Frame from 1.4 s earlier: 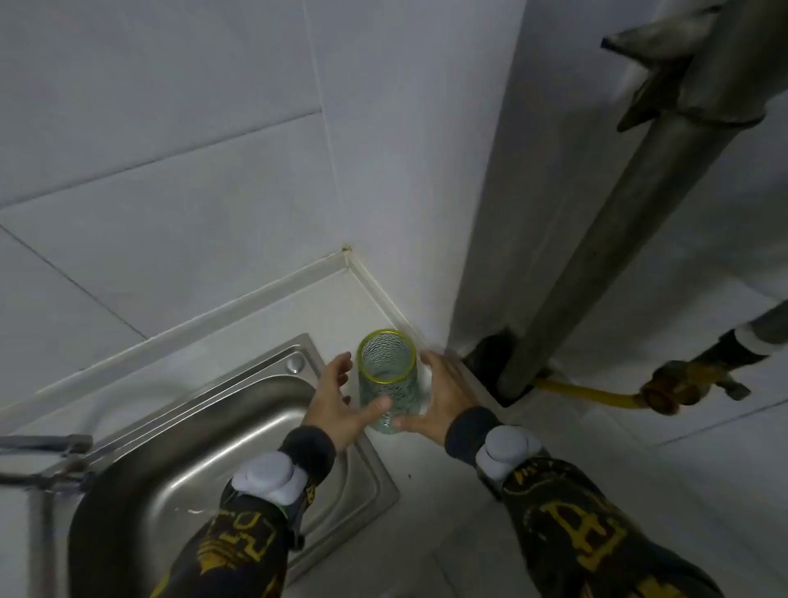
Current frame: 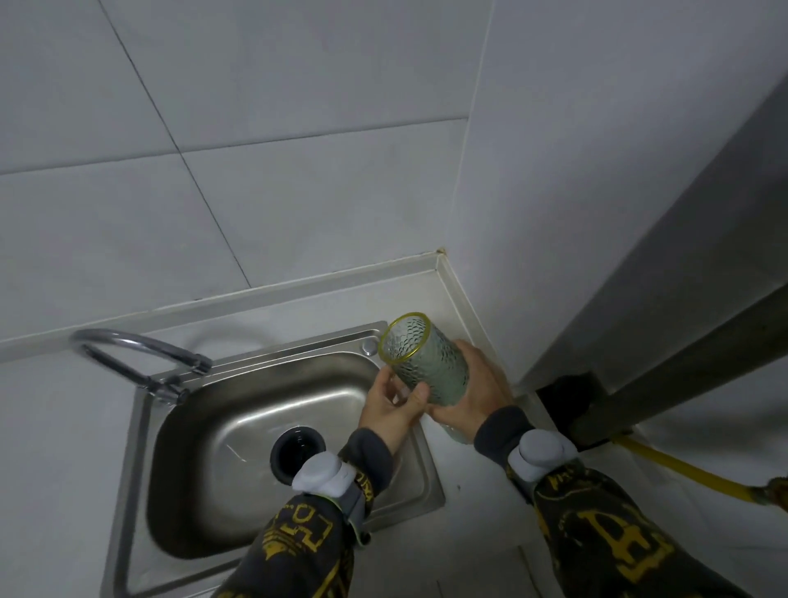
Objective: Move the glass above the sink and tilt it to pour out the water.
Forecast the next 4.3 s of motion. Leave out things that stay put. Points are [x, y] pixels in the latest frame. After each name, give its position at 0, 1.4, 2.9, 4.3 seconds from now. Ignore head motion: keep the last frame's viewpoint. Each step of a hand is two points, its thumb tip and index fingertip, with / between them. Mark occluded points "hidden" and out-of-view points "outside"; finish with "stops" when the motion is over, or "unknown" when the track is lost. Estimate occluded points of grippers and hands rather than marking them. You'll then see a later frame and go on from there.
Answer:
textured green glass with yellow rim: [431, 370] [349, 395] [336, 386] [357, 360]
left hand: [427, 388]/[412, 362] [322, 416]/[337, 405] [306, 413]/[352, 409] [323, 376]/[335, 368]
right hand: [417, 403]/[441, 364] [331, 443]/[347, 374] [325, 395]/[335, 365] [328, 411]/[355, 340]

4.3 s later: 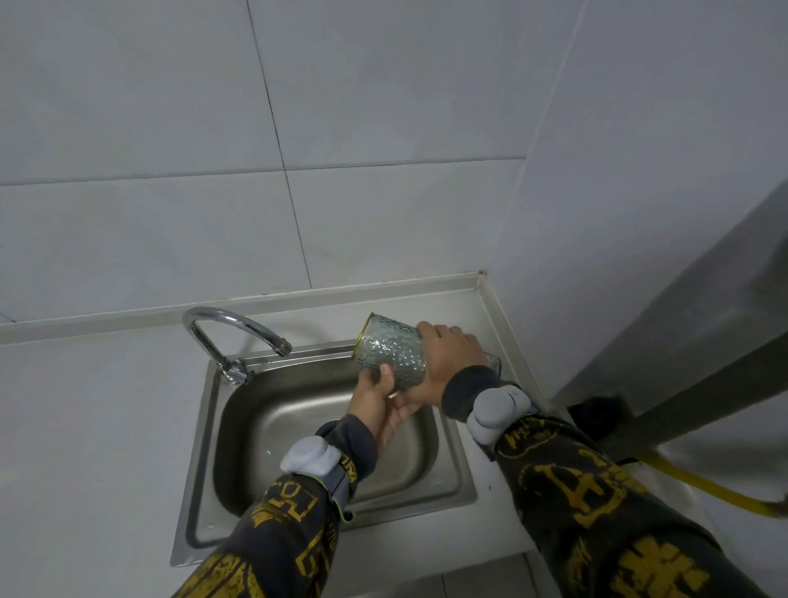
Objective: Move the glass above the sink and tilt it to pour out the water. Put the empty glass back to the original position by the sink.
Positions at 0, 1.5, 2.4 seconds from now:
textured green glass with yellow rim: [419, 356] [501, 368] [507, 372]
left hand: [389, 366]/[396, 362] [492, 394]/[481, 352] [503, 398]/[495, 355]
right hand: [393, 397]/[417, 340] [485, 385]/[512, 372] [487, 392]/[518, 371]

